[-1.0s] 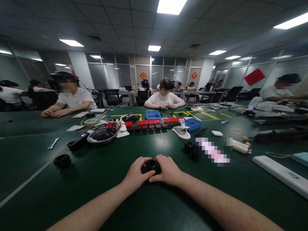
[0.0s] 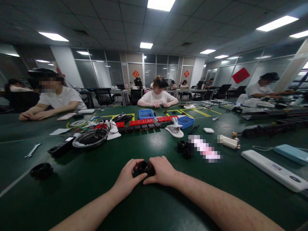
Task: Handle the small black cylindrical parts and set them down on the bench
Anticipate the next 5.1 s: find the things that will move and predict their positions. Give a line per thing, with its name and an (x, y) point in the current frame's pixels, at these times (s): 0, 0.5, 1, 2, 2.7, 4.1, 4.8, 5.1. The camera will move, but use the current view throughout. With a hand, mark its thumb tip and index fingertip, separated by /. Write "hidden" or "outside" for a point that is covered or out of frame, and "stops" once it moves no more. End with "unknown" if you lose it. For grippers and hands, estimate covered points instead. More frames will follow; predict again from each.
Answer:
right hand: (143, 185)/(149, 169) (150, 182)/(148, 171) (141, 182)/(149, 168) (143, 183)/(146, 169) (144, 176)/(146, 168) (151, 181)/(147, 172) (148, 188)/(143, 168) (151, 183)/(147, 172)

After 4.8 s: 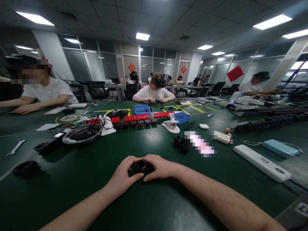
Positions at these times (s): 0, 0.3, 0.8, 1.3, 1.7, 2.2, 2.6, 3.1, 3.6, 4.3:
right hand: (144, 183)/(139, 164) (147, 179)/(143, 168) (139, 185)/(144, 166) (147, 180)/(147, 170) (138, 182)/(147, 168) (146, 178)/(144, 168) (137, 182)/(145, 167) (147, 177)/(144, 168) (138, 180)/(146, 165) (141, 180)/(144, 166)

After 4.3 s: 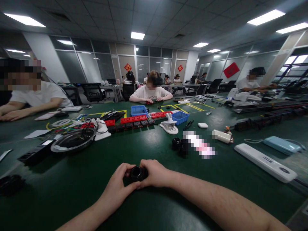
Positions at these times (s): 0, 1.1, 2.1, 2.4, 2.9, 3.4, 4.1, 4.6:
left hand: (137, 180)/(137, 170) (137, 181)/(138, 170) (138, 181)/(141, 167) (138, 181)/(140, 169) (137, 181)/(140, 164) (137, 180)/(138, 166) stops
right hand: (137, 189)/(141, 173) (136, 195)/(137, 169) (144, 186)/(137, 174) (141, 188)/(141, 175) (142, 190)/(136, 173) (135, 188)/(142, 171) (140, 189)/(141, 173) (141, 194)/(134, 171)

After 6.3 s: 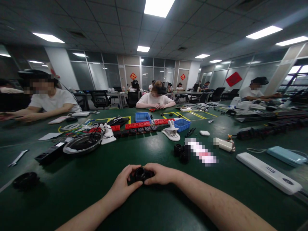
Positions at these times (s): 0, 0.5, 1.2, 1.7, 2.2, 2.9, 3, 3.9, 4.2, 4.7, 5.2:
black threaded cylindrical fitting: (140, 174) (138, 174) (139, 176) (139, 176) (138, 176) (138, 180) (136, 178) (9, 215) (36, 190) (38, 181) (38, 181)
black ring nut: (141, 174) (137, 176) (140, 175) (140, 175) (139, 174) (147, 161) (149, 161) (140, 175) (139, 175) stops
left hand: (140, 180)/(141, 167) (139, 181)/(139, 171) (142, 183)/(142, 173) (140, 181)/(141, 169) (141, 184)/(140, 173) (143, 188)/(141, 176) (141, 185)/(140, 174) (22, 213)/(19, 203) (43, 193)/(39, 186) (58, 190)/(56, 190) (81, 178)/(78, 169)
right hand: (146, 185)/(141, 176) (138, 188)/(143, 175) (145, 188)/(141, 176) (140, 194)/(138, 174) (142, 192)/(144, 177) (142, 168)/(144, 156) (146, 166)/(146, 155) (143, 175)/(141, 162) stops

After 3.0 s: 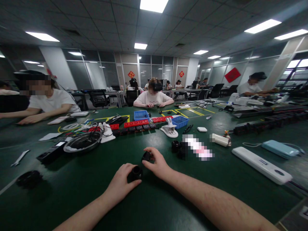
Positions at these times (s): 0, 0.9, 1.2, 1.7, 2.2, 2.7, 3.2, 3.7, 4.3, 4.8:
black threaded cylindrical fitting: (135, 173) (24, 205) (46, 184) (48, 175) stops
black ring nut: (147, 157) (145, 164) (145, 165) (145, 166) (145, 165) (144, 166) (112, 167) (83, 167) (42, 166) (47, 169)
left hand: (141, 179)/(140, 169) (31, 206)/(27, 197) (49, 188)/(45, 182) (63, 185)/(61, 185) (84, 174)/(80, 165) (127, 181)/(127, 162) (117, 173)/(115, 165) unknown
right hand: (145, 162)/(145, 151) (143, 171)/(140, 159) (142, 171)/(140, 158) (142, 170)/(140, 158) (142, 171)/(139, 160) (141, 170)/(142, 152) (144, 162)/(143, 153) (143, 163)/(142, 155) (143, 164)/(141, 157) (143, 166)/(141, 158)

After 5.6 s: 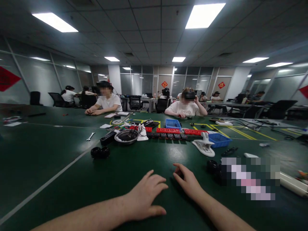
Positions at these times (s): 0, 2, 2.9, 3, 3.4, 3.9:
white earbud case: (251, 155) outside outside outside outside outside
left hand: (166, 215)/(169, 187) outside/(257, 199) outside outside outside outside
right hand: (175, 174)/(172, 166) outside/(269, 220) outside/(276, 230) outside/(280, 224) outside (298, 226)/(278, 217)

